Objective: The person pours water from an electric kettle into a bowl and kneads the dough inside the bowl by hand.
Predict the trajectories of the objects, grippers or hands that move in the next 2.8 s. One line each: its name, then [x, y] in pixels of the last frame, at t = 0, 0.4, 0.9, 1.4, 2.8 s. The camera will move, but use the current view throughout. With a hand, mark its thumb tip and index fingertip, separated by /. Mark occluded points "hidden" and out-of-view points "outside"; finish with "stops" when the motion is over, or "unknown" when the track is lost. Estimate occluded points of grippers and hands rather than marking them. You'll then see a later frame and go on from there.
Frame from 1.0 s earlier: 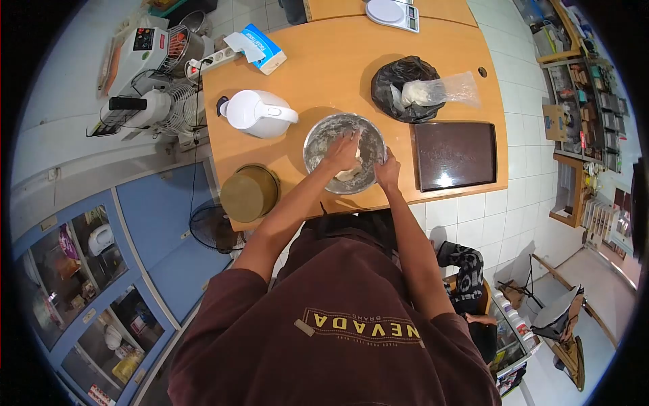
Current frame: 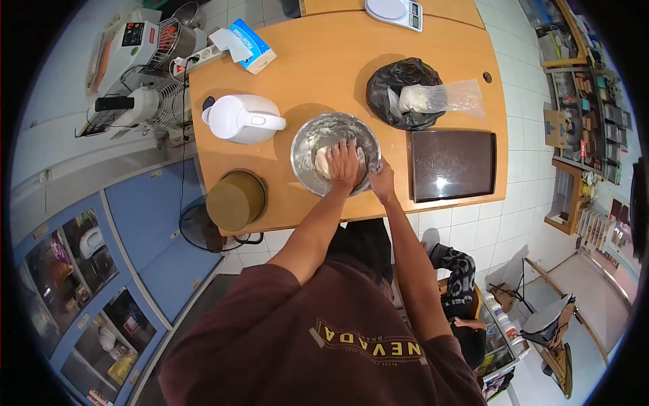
lump of pale dough: [333, 161] [330, 157] [342, 156] [341, 167] [343, 176]
left hand: [358, 155]/[349, 140] [352, 139]/[344, 130] [343, 161]/[338, 135] [337, 180]/[339, 156] [346, 188]/[343, 164]

